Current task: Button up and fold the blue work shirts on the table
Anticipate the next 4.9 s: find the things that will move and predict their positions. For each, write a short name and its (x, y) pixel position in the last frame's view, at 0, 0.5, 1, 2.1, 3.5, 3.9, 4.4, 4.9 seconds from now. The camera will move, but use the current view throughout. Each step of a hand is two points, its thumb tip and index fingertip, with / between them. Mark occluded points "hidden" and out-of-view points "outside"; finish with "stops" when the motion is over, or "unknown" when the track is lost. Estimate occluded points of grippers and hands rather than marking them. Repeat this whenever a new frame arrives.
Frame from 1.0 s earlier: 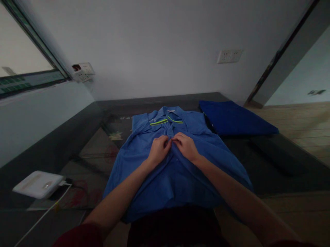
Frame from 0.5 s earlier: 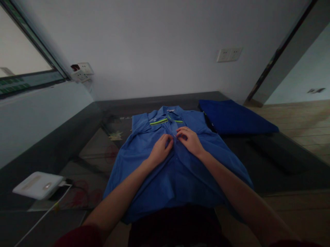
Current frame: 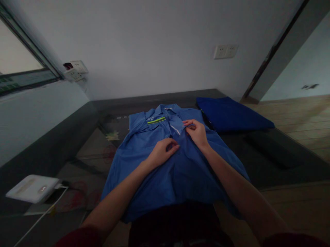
left hand: (178, 148)/(178, 147) (176, 145)/(173, 146) (173, 140)/(170, 141) (175, 150)/(171, 149) (173, 147)/(171, 151) (173, 146)/(170, 150) stops
right hand: (186, 128)/(185, 127) (184, 133)/(180, 128) (172, 142)/(174, 143) (173, 144)/(177, 146) (174, 144)/(176, 146) (175, 144)/(176, 146) (175, 143)/(174, 146) (175, 145)/(170, 139)

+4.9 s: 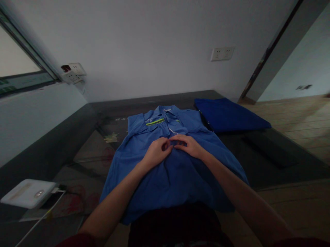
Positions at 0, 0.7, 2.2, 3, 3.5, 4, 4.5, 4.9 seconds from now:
right hand: (174, 147)/(169, 140) (175, 144)/(175, 143) (181, 136)/(180, 135) (168, 148)/(172, 148) (169, 147)/(175, 149) (169, 149)/(174, 149) (170, 145)/(173, 147) (170, 146)/(173, 146)

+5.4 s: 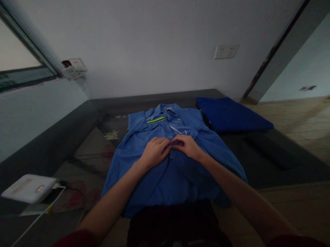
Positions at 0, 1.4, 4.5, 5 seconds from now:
light blue work shirt: (171, 160) (172, 158) (101, 131) (111, 130)
left hand: (171, 147)/(171, 147) (90, 126)/(89, 120) (108, 128)/(106, 125) (113, 130)/(110, 129)

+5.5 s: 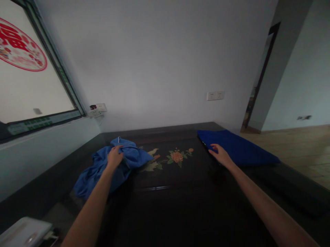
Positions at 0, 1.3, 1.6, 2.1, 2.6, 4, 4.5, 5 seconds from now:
dark blue work shirt: (235, 148) (180, 172) (186, 177) (182, 167) (179, 167) (169, 158) (164, 200) (173, 203)
left hand: (123, 153)/(125, 148) (159, 160)/(155, 151) (159, 162)/(156, 152) (159, 148)/(157, 140) (174, 212)/(180, 208) (96, 142)/(98, 141) unknown
right hand: (210, 151)/(211, 146) (164, 228)/(154, 216) (169, 230)/(173, 211) (169, 191)/(170, 182) (190, 167)/(187, 165) (246, 157)/(247, 159) (263, 174)/(263, 172) (256, 177)/(258, 177)

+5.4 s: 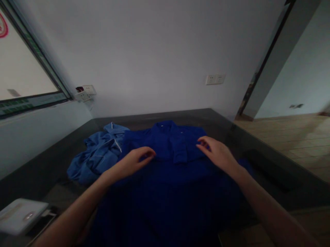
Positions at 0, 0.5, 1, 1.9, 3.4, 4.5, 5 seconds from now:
dark blue work shirt: (166, 184) (168, 179) (173, 179) (172, 179) (169, 181) stops
left hand: (152, 159)/(156, 156) (166, 155)/(169, 153) (106, 132)/(116, 129) (157, 152)/(162, 150) (165, 141)/(166, 142) (168, 144)/(167, 145) (170, 147)/(168, 150)
right hand: (197, 145)/(197, 142) (192, 141)/(190, 140) (226, 134)/(224, 132) (197, 138)/(194, 136) (168, 142)/(169, 143) (170, 143)/(172, 144) (170, 143)/(171, 145)

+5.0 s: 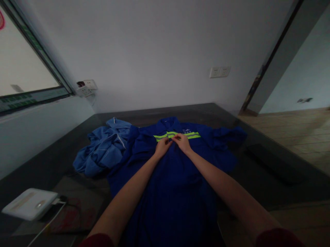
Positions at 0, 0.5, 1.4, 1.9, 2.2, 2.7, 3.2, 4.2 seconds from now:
left hand: (172, 142)/(170, 145) (171, 140)/(170, 142) (171, 140)/(171, 142) (168, 139)/(169, 138) (169, 139)/(169, 138) (169, 140)/(171, 140) (170, 141)/(171, 139) (169, 139)/(169, 141)

